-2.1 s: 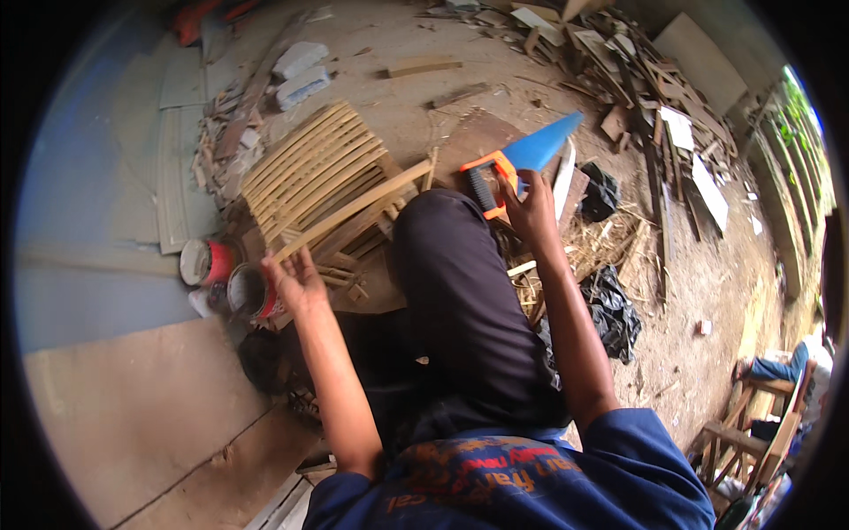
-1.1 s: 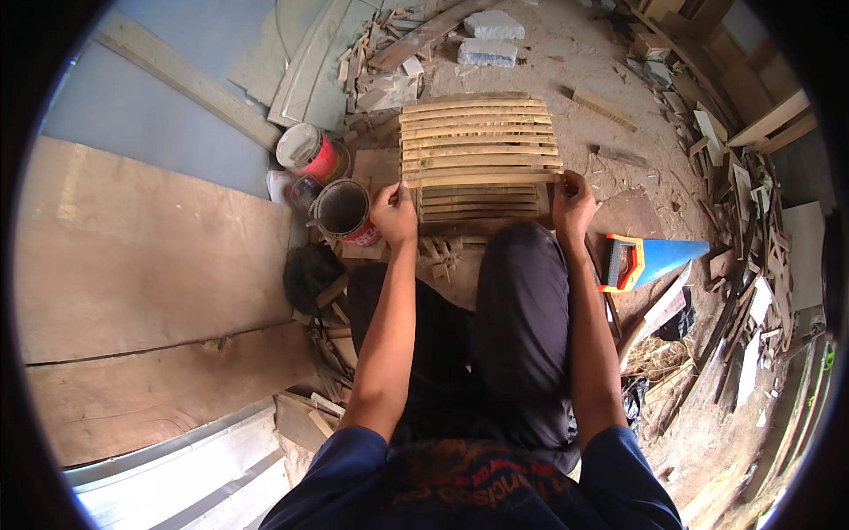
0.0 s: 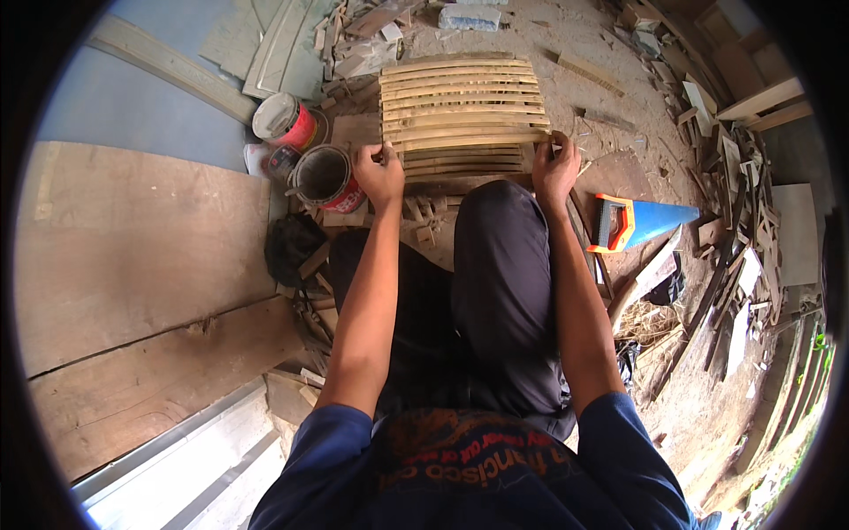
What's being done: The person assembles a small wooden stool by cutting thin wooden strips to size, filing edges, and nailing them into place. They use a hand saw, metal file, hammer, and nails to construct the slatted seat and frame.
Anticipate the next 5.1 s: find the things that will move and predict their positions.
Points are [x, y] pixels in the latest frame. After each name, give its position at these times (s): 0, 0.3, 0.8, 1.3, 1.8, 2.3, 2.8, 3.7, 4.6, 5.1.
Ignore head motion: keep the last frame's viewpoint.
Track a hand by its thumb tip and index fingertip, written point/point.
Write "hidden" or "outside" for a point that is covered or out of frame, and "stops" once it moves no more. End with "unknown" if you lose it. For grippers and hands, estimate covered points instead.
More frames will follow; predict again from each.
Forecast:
left hand: [388, 143]/[382, 147] [388, 143]/[382, 143] [387, 143]/[380, 144] [387, 143]/[382, 146] [387, 144]/[382, 144] [387, 144]/[380, 144] [388, 143]/[382, 144] [383, 143]/[376, 143] [374, 141]/[363, 142] [383, 141]/[375, 142]
right hand: [546, 141]/[555, 133] [548, 141]/[555, 131] [550, 141]/[555, 135] [547, 145]/[552, 136] [549, 143]/[555, 135] [549, 142]/[554, 135] [549, 142]/[555, 136] [543, 138]/[549, 135] [334, 25]/[350, 11] [543, 142]/[554, 145]

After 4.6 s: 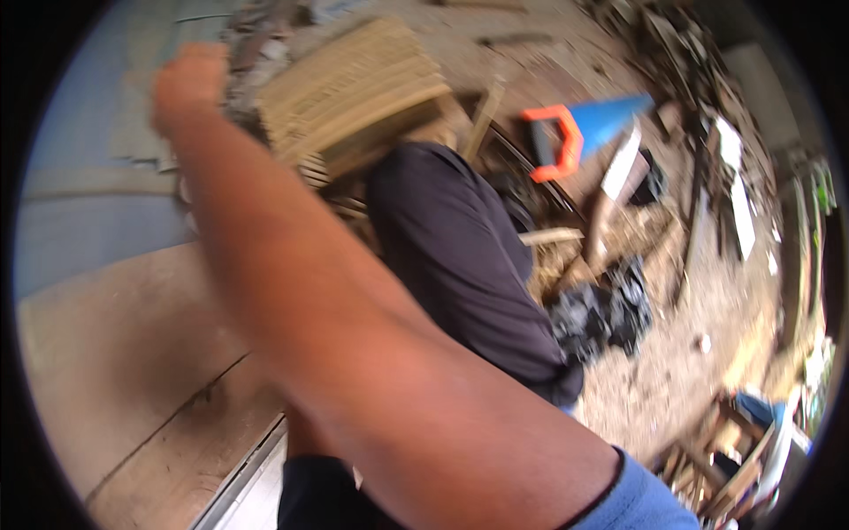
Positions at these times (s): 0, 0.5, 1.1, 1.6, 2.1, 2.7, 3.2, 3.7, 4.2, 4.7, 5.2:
thin bamboo slat: [365, 122] [365, 118] [364, 120] [363, 120] [365, 119] [366, 120] [364, 120] [359, 117] [388, 112] stops
left hand: [283, 165]/[275, 169] [288, 162]/[283, 165] [287, 163]/[284, 167] [288, 164]/[285, 167] [289, 162]/[286, 165] [287, 162]/[285, 166] [285, 163]/[283, 166] [280, 159]/[281, 162] [469, 25]/[472, 21] [653, 192]/[642, 184] [647, 167]/[639, 168]
right hand: [186, 86]/[196, 65] [446, 90]/[461, 88] [447, 86]/[456, 86] [448, 86]/[456, 84] [449, 87]/[457, 85] [446, 88]/[455, 86] [448, 90]/[454, 86] [436, 84]/[447, 83] [591, 170]/[595, 166] [618, 234]/[618, 235] [619, 187]/[617, 188]

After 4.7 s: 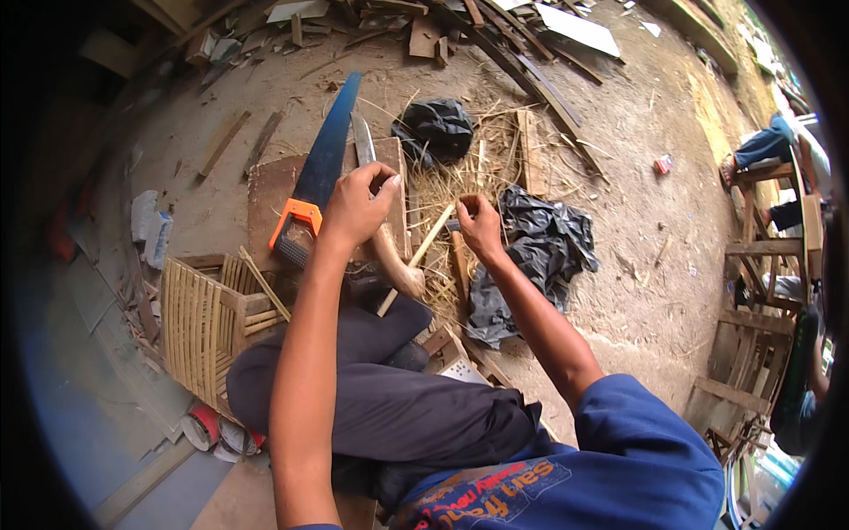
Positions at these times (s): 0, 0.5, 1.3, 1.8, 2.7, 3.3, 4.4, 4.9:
claw hammer with wooden handle: [459, 258] [459, 258] [459, 258] [459, 258] [459, 258] [459, 258] [507, 232] [356, 119]
small metal nail: hidden hidden [444, 140] [440, 201] [396, 180] [344, 206] [210, 243] [162, 338]
left hand: [398, 176]/[390, 177] [378, 157]/[380, 163] [385, 188]/[386, 190] [440, 213]/[431, 205] [337, 182]/[336, 187] [336, 209]/[331, 205] [212, 248]/[211, 253] [164, 343]/[154, 332]
right hand: [458, 203]/[463, 201] [439, 151]/[441, 152] [444, 141]/[446, 140] [449, 194]/[440, 198] [404, 172]/[397, 174] [358, 211]/[355, 203] [489, 186]/[499, 192] [351, 30]/[352, 31]

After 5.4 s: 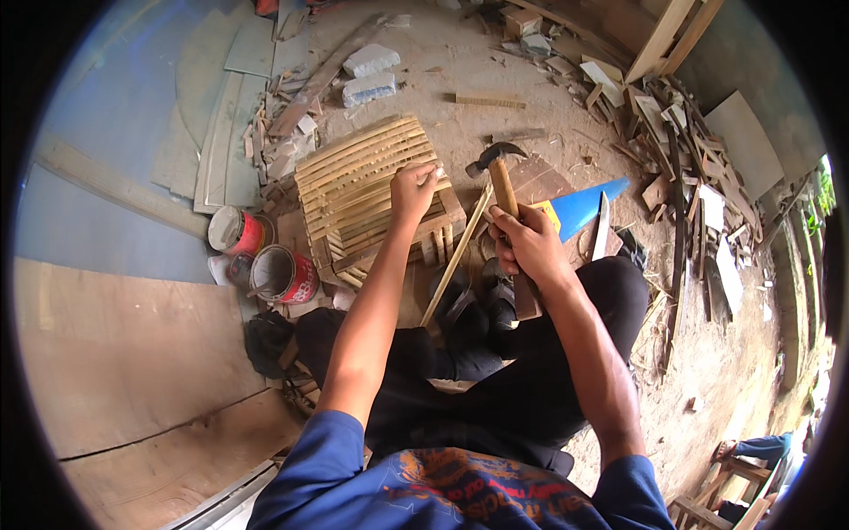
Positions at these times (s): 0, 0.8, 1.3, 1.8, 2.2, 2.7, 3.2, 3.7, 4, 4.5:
claw hammer with wooden handle: [507, 205] [469, 188] [460, 189] [456, 179] [458, 176] [469, 174] [471, 177] [458, 184] stops
small metal nail: [439, 168] [442, 179] [441, 180] [443, 179] stops
left hand: [437, 172]/[436, 166] [439, 182]/[435, 178] [441, 185]/[441, 181] stops
right hand: [493, 208]/[493, 222] [464, 211]/[475, 211] [462, 214]/[472, 208] [458, 204]/[469, 198] [459, 203]/[469, 196] [468, 199]/[478, 190] [470, 201]/[481, 199] [462, 208]/[470, 199] [462, 208]/[470, 196] [464, 211]/[474, 203]

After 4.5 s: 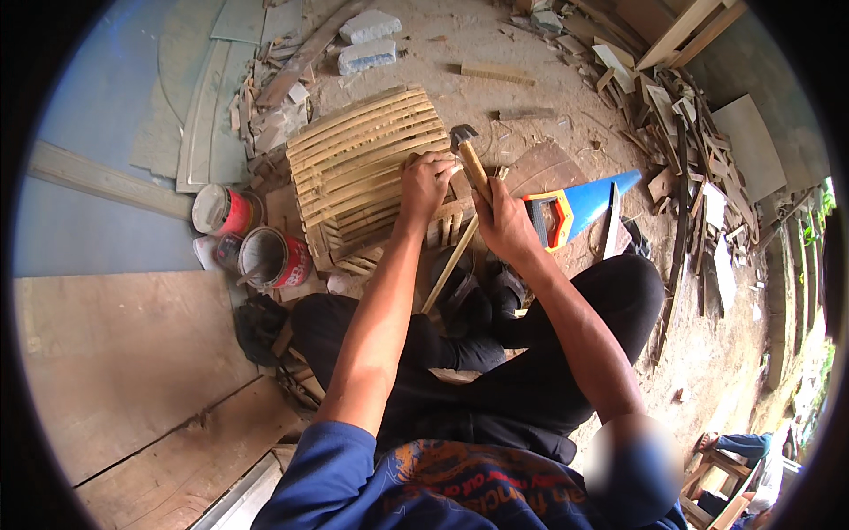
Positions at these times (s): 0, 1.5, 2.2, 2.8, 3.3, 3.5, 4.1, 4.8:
claw hammer with wooden handle: [475, 170] [475, 154] [471, 166] [475, 169] [486, 181] [490, 169] [483, 191] [484, 196]
left hand: [451, 169]/[451, 162] [451, 168]/[450, 161] [449, 175]/[446, 171] [450, 168]/[449, 166] [443, 171]/[443, 162] [434, 176]/[436, 165] stops
right hand: [478, 199]/[488, 190] [475, 185]/[486, 174] [478, 204]/[488, 185] [480, 203]/[489, 189] [485, 205]/[497, 200] [488, 202]/[497, 195] [481, 214]/[490, 226] [485, 220]/[493, 237]

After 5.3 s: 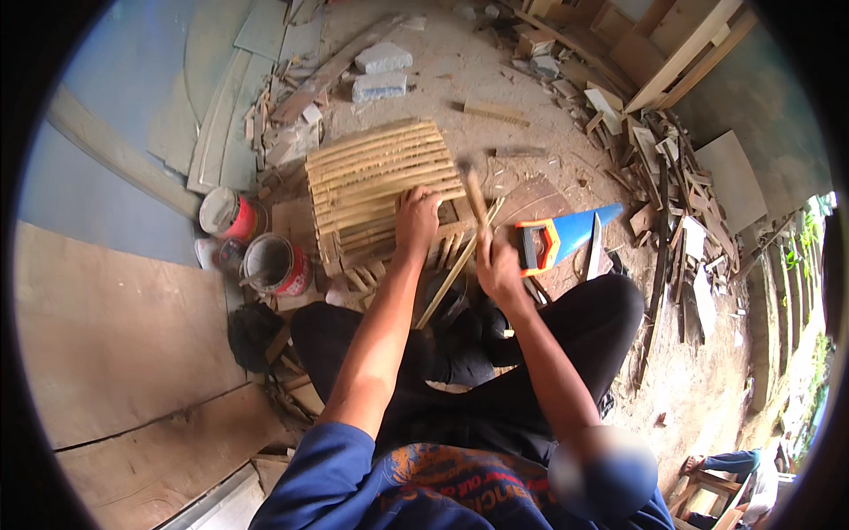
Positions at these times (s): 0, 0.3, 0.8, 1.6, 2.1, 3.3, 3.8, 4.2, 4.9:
claw hammer with wooden handle: [478, 205] [520, 143] [515, 163] [522, 208] [521, 218] [562, 219] [560, 217] [555, 218] [547, 214]
left hand: [436, 203]/[440, 196] [425, 204]/[429, 197] [426, 204]/[428, 199] [436, 194]/[430, 197] [465, 195]/[442, 194] [453, 163]/[430, 185] [470, 221]/[446, 218] [473, 236]/[446, 230] [472, 211]/[445, 215]
right hand: [486, 231]/[489, 246] [512, 185]/[495, 207] [517, 202]/[508, 226] [501, 238]/[500, 258] [503, 242]/[495, 264] [560, 241]/[552, 244] [558, 241]/[551, 245] [550, 245]/[544, 254] [536, 238]/[528, 252]

